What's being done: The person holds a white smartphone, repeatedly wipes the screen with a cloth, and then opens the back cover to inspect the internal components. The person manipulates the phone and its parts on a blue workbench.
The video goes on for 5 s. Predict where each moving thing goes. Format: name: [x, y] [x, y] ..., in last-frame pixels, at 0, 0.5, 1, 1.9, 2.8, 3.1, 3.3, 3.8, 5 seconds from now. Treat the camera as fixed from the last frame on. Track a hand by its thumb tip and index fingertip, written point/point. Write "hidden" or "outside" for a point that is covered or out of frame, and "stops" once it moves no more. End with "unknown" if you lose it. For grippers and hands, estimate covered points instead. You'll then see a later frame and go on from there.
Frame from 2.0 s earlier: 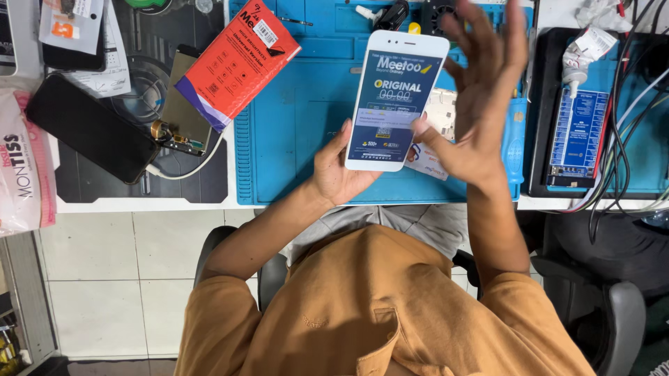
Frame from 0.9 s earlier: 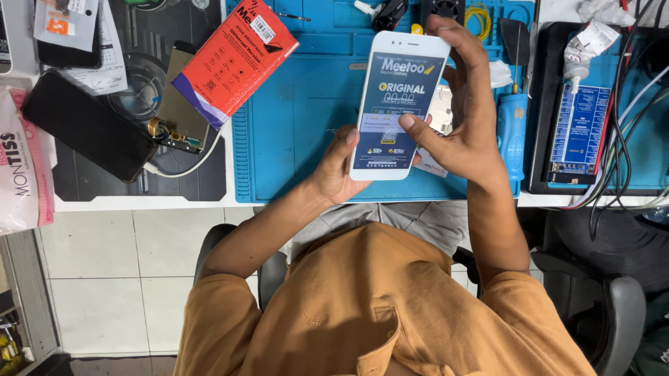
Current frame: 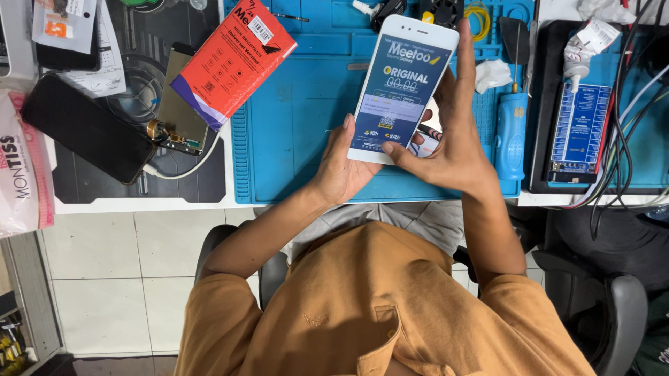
left hand: [346, 114]/[401, 102] [348, 116]/[400, 112] [347, 123]/[400, 112] [351, 123]/[406, 117] [353, 127]/[398, 121] [351, 132]/[402, 125] [349, 129]/[397, 116] [347, 124]/[403, 108] [341, 114]/[399, 102]
right hand: [386, 144]/[469, 28] [413, 104]/[464, 33] [417, 97]/[461, 40] [427, 90]/[455, 42] [393, 127]/[457, 40] [400, 117]/[457, 43] [395, 121]/[453, 40] [392, 136]/[447, 38] [373, 180]/[384, 137]

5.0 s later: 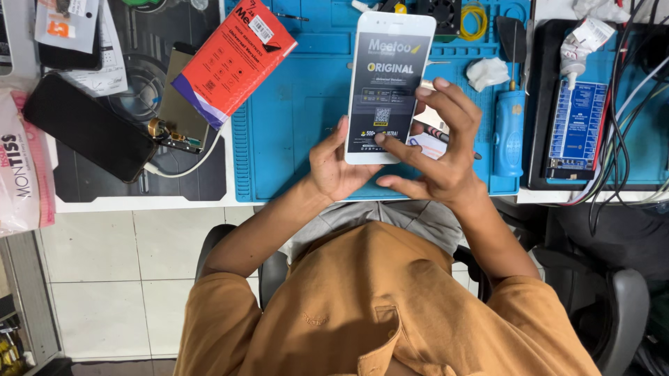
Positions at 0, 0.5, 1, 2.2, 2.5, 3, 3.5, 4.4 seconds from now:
white smartphone: [389, 89] [391, 95] [393, 96] [392, 101] [387, 106] [387, 108] [388, 109] [383, 94]
clear printed screen protective film: [389, 89] [391, 95] [393, 96] [392, 101] [387, 106] [387, 108] [388, 109] [383, 94]
left hand: [340, 116]/[398, 104] [333, 118]/[398, 111] [334, 123]/[400, 118] [332, 117]/[402, 110] [331, 108]/[401, 120] [332, 109]/[400, 120] [333, 109]/[399, 126] [334, 127]/[396, 95]
right hand: [372, 181]/[383, 138] [388, 164]/[401, 110] [403, 162]/[417, 102] [443, 116]/[457, 58] [416, 134]/[438, 47] [413, 137]/[435, 60] [412, 138]/[437, 63] [380, 147]/[422, 63]

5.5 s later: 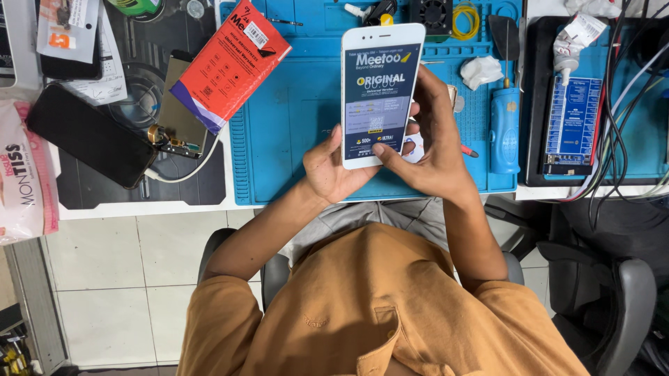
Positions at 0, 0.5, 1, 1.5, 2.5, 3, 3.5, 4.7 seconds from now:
white smartphone: [380, 96] [381, 96] [381, 97] [380, 95] [386, 101] [387, 105] [386, 102] [395, 108]
clear printed screen protective film: [380, 96] [381, 96] [381, 97] [380, 95] [386, 101] [387, 105] [386, 102] [395, 108]
left hand: [333, 125]/[394, 96] [333, 124]/[393, 98] [334, 124]/[394, 98] [332, 123]/[392, 95] [336, 130]/[396, 108] [337, 132]/[396, 105] [337, 129]/[395, 110] [344, 141]/[400, 119]
right hand: [376, 148]/[415, 71] [375, 156]/[414, 73] [379, 160]/[414, 72] [376, 165]/[413, 76] [382, 143]/[414, 72] [391, 117]/[432, 47] [387, 151]/[395, 106] [411, 96]/[427, 51]

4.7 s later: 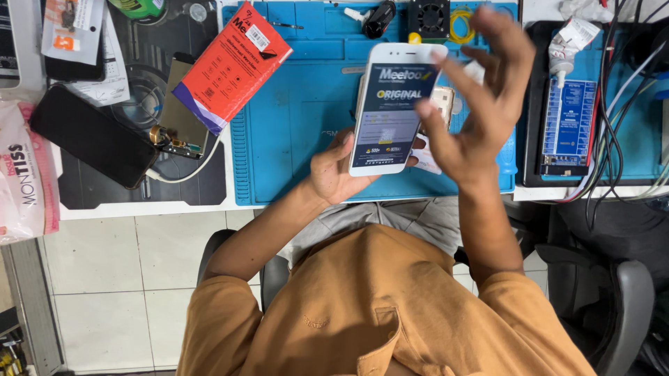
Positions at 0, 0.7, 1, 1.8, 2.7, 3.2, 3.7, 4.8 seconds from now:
white smartphone: [394, 109] [382, 95] [381, 99] [387, 97] [382, 97] [374, 91] [368, 90] [379, 96]
clear printed screen protective film: [394, 109] [379, 112] [379, 144] [395, 135] [371, 154] [361, 195] [465, 212] [459, 117]
left hand: [344, 141]/[399, 120] [341, 121]/[374, 116] [335, 128]/[393, 107] [346, 122]/[384, 119] [338, 115]/[397, 109] [333, 114]/[389, 96] [323, 118]/[381, 98] [333, 123]/[394, 100]
right hand: [410, 97]/[426, 53] [383, 126]/[389, 122] [374, 178]/[381, 175] [410, 155]/[425, 160] [360, 188]/[370, 186] [358, 255]/[357, 247] [549, 178]/[555, 178] [453, 135]/[464, 121]

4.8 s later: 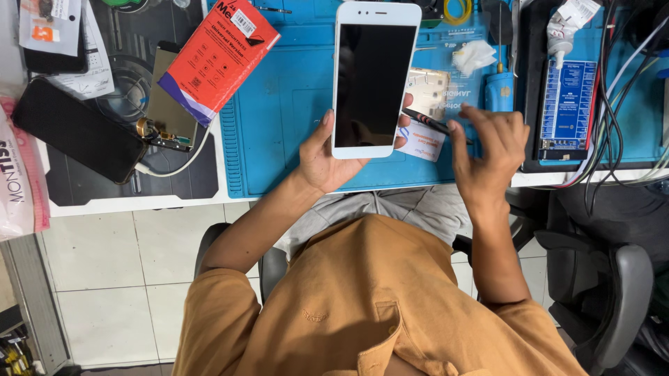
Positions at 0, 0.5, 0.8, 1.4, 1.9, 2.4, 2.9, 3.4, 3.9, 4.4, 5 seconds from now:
white smartphone: [374, 80] [375, 90] [376, 95] [375, 97] [375, 98] [375, 98] [374, 98] [374, 99] [377, 100] [374, 88] [375, 84]
left hand: [326, 111]/[390, 85] [317, 109]/[393, 98] [317, 108]/[393, 110] [318, 108]/[391, 111] [317, 109]/[392, 112] [315, 109]/[391, 113] [315, 109]/[391, 113] [315, 109]/[393, 110] [317, 115]/[396, 109] [321, 116]/[390, 93] [325, 114]/[389, 90]
right hand: [452, 120]/[463, 106] [422, 103]/[440, 44] [408, 113]/[430, 28] [405, 114]/[426, 36] [407, 115]/[426, 37] [408, 117]/[422, 34] [410, 116]/[421, 34] [409, 116]/[421, 36] [415, 114]/[420, 23] [449, 153]/[451, 150] [471, 156]/[463, 151]

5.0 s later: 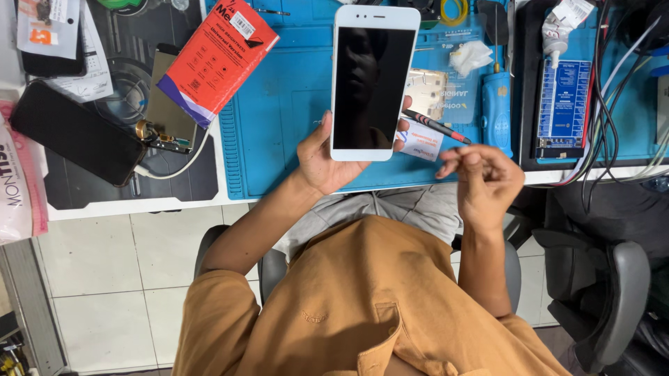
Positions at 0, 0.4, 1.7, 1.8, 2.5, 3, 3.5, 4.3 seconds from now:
white smartphone: [373, 82] [368, 80] [372, 96] [373, 96] [378, 93] [380, 88] [391, 105] [392, 109]
left hand: [324, 112]/[387, 88] [320, 110]/[383, 83] [313, 110]/[392, 112] [314, 111]/[390, 112] [318, 116]/[387, 110] [328, 98]/[384, 105] [340, 107]/[389, 125] [339, 110]/[391, 120]
right hand: [470, 153]/[461, 148] [460, 145]/[457, 146] [408, 107]/[400, 97] [406, 108]/[402, 98] [412, 101]/[405, 93] [411, 104]/[405, 89] [410, 136]/[428, 25] [410, 139]/[432, 34]

